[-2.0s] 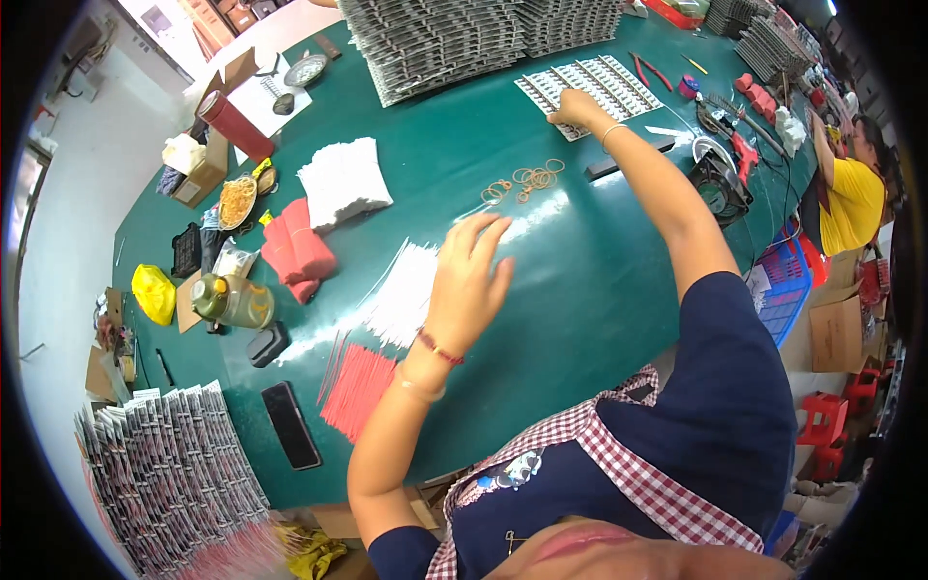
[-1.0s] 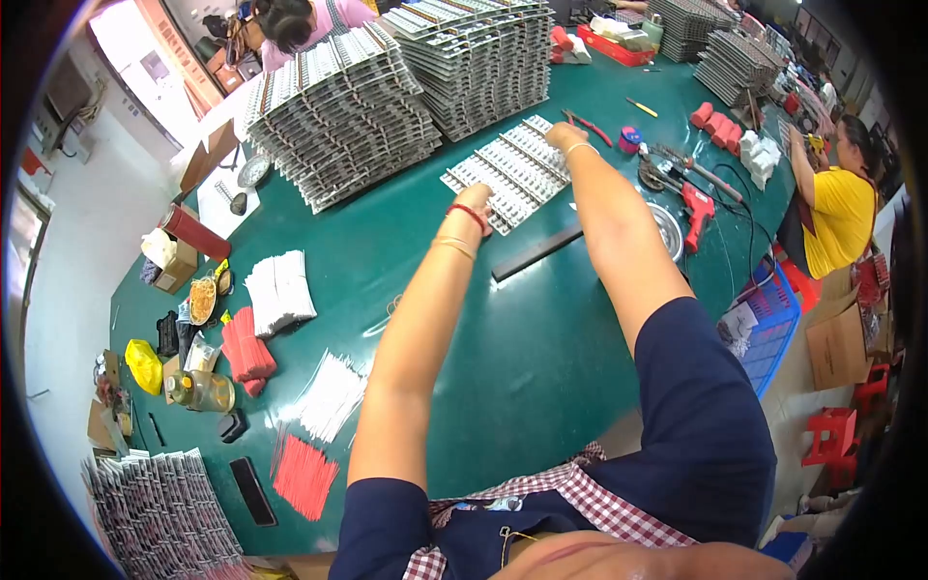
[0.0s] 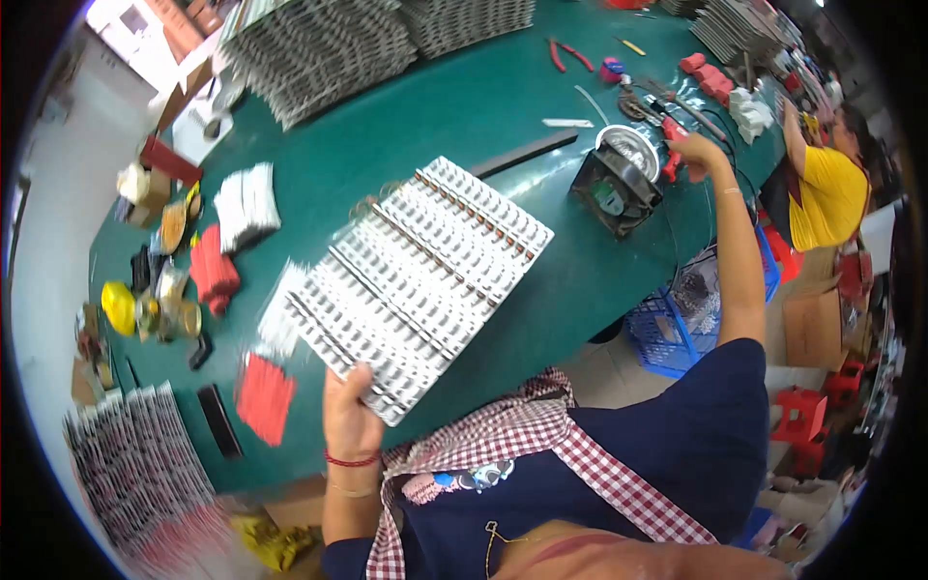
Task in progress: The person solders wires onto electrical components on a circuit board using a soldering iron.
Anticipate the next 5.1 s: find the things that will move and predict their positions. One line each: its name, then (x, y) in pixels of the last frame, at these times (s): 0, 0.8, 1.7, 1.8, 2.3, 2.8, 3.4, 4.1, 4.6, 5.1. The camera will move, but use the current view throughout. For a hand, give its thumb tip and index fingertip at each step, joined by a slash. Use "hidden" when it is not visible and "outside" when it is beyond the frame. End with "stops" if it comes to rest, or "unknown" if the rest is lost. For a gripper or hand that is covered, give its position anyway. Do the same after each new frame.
white circuit board panel: (418, 283) (429, 330) stops
red soldering gun: (674, 138) (725, 158) (556, 291) (557, 288) (581, 301) (569, 298) (484, 364) (488, 374) (491, 381) (499, 385)
small bunch of white wires: hidden hidden hidden (292, 308) (303, 376) (314, 402) (336, 421) (344, 413) (344, 412) hidden
left hand: (368, 366)/(352, 323) (331, 329)/(324, 335) (310, 296)/(303, 296) (304, 293)/(298, 294) (284, 363)/(292, 345) (321, 395)/(318, 383) (348, 409)/(347, 394) (354, 408)/(353, 391) (356, 403)/(358, 387) unknown
right hand: (657, 140)/(673, 152) (720, 170)/(707, 155) (546, 318)/(533, 289) (546, 317)/(532, 288) (569, 332)/(554, 299) (578, 323)/(542, 300) (473, 402)/(468, 377) unknown

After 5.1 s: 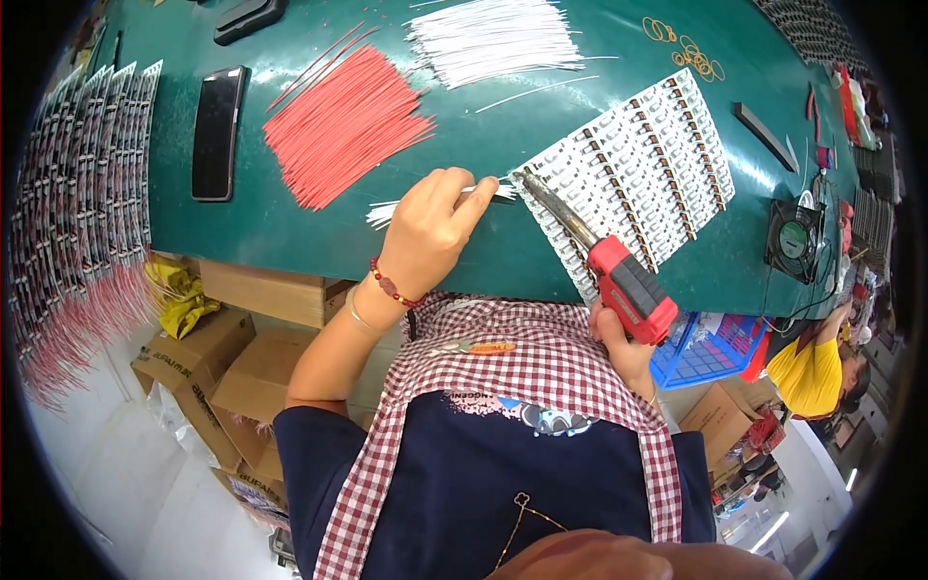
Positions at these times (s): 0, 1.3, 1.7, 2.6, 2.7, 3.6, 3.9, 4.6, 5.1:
red soldering gun: (629, 289) (657, 303) (641, 298) (660, 304) (663, 306) (638, 296) (656, 299) (662, 303) (648, 300)
right hand: (590, 314)/(591, 305) (622, 328)/(616, 306) (606, 320)/(602, 328) (625, 329)/(613, 321) (630, 332)/(621, 302) (603, 323)/(602, 316) (618, 327)/(612, 308) (636, 335)/(624, 294) (621, 328)/(608, 319)

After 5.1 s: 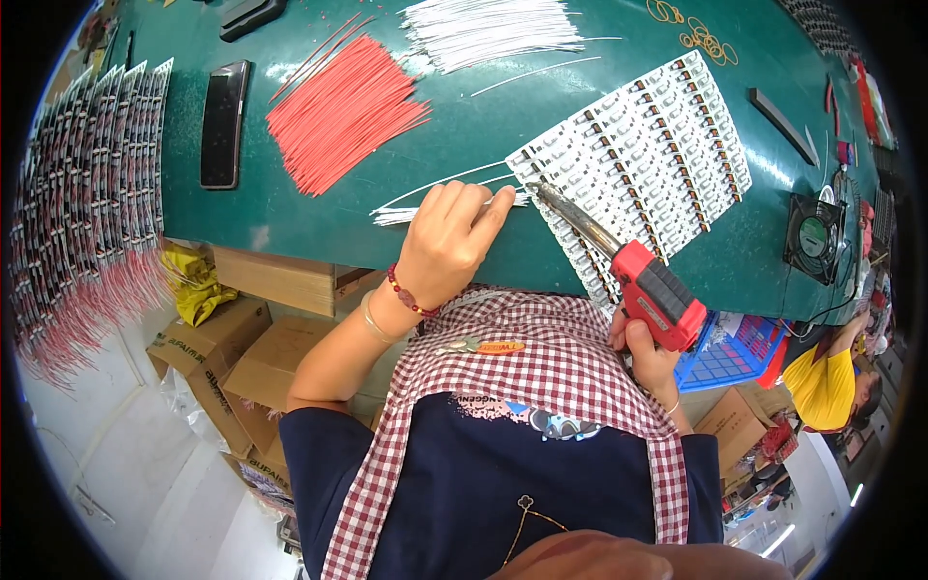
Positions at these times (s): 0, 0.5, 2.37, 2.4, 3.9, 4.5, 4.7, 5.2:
red soldering gun: (657, 294) (671, 307) (657, 319) (657, 319) (655, 325) (669, 333) (670, 337) (654, 334)
small bunch of white wires: (450, 207) (449, 208) (462, 229) (461, 230) (462, 232) (466, 231) (468, 236) (474, 243)
left hand: (483, 220)/(509, 189) (482, 215)/(507, 188) (496, 239)/(523, 211) (496, 239)/(522, 211) (496, 246)/(524, 220) (497, 237)/(521, 217) (503, 244)/(525, 228) (510, 253)/(536, 232)
right hand: (627, 323)/(614, 313) (636, 333)/(625, 325) (629, 344)/(618, 331) (627, 343)/(618, 332) (628, 350)/(619, 338) (639, 360)/(632, 323) (641, 364)/(634, 316) (623, 358)/(617, 342)

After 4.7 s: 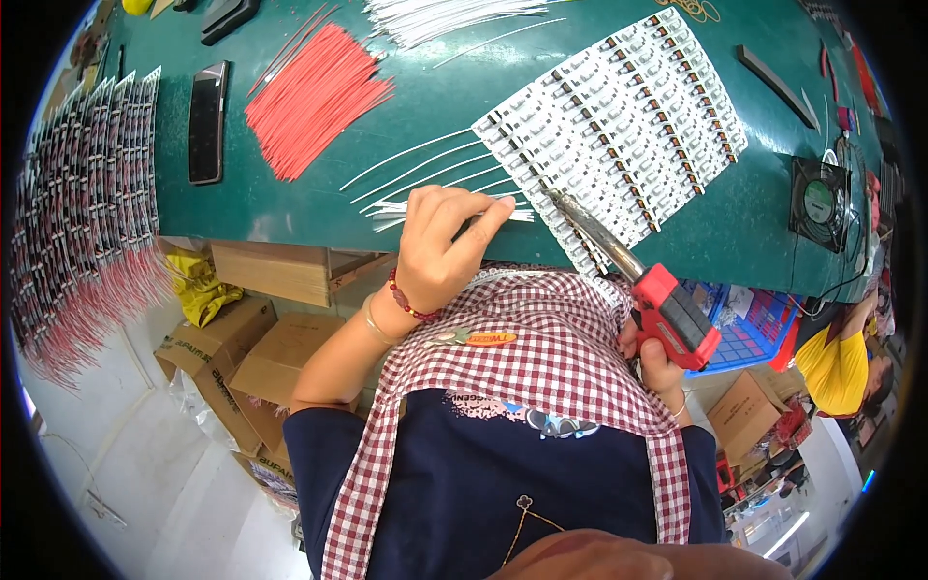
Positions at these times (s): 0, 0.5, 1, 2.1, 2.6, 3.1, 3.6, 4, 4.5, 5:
red soldering gun: (674, 316) (657, 314) (660, 316) (668, 328) (667, 332) (671, 335) (667, 335) (667, 339) (674, 344) (668, 349)
small bunch of white wires: (450, 213) (458, 221) (458, 222) (465, 232) (477, 242) (478, 242) (477, 241) (485, 249) stops
left hand: (488, 221)/(507, 201) (497, 230)/(522, 206) (497, 230)/(523, 207) (500, 240)/(526, 219) (511, 252)/(537, 228) (511, 248)/(539, 227) (509, 248)/(537, 227) (514, 259)/(543, 237) (515, 258)/(543, 238) (520, 267)/(549, 247)
right hand: (644, 346)/(636, 296) (625, 340)/(619, 324) (621, 343)/(618, 324) (640, 356)/(626, 337) (633, 356)/(627, 339) (636, 358)/(629, 346) (632, 355)/(630, 346) (632, 360)/(630, 350) (637, 364)/(632, 354) (636, 369)/(632, 360)

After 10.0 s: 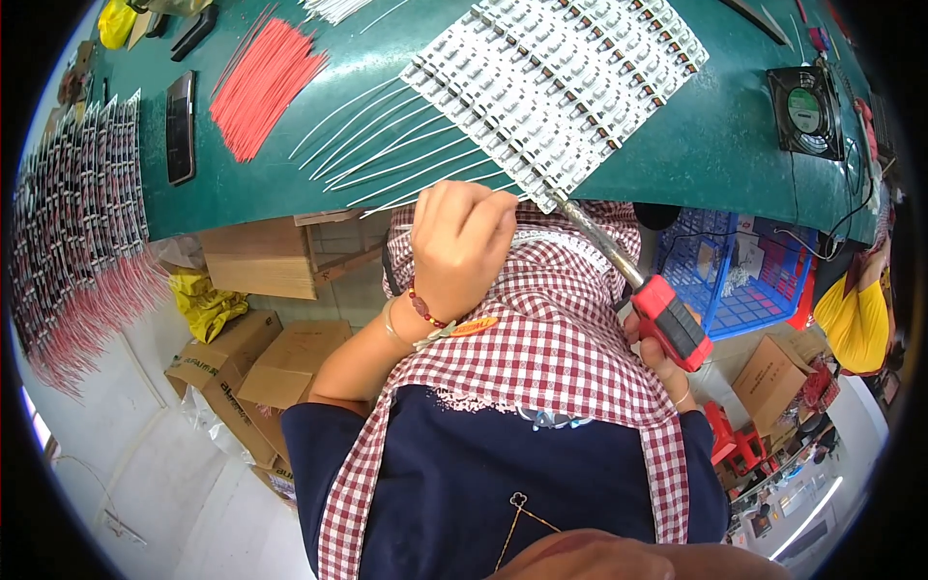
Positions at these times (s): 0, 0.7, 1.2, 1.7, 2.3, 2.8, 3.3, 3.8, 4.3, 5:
red soldering gun: (671, 322) (656, 318) (689, 300) (742, 220) (753, 151) (741, 149) (740, 143) (725, 133) (623, 158) (643, 190)
small bunch of white wires: (452, 202) (451, 205) (380, 169) stops
small bunch of red wires: hidden hidden hidden hidden (250, 86) (224, 64) (280, 72) (327, 127) (342, 147) (347, 151)
left hand: (501, 208)/(507, 201) (511, 213)/(513, 210) (485, 214)/(486, 210) (403, 5)/(395, 5) (277, 76)/(271, 75) (226, 57)/(244, 38) (279, 58)/(290, 39) (363, 108)/(367, 93) (376, 135)/(386, 103) (381, 138)/(390, 109)
right hand: (634, 331)/(631, 324) (625, 334)/(622, 325) (661, 327)/(639, 296) (735, 252)/(690, 201) (753, 176)/(698, 138) (745, 167)/(699, 138) (746, 157)/(703, 128) (727, 182)/(662, 140) (588, 205)/(581, 211) (600, 243)/(590, 229)

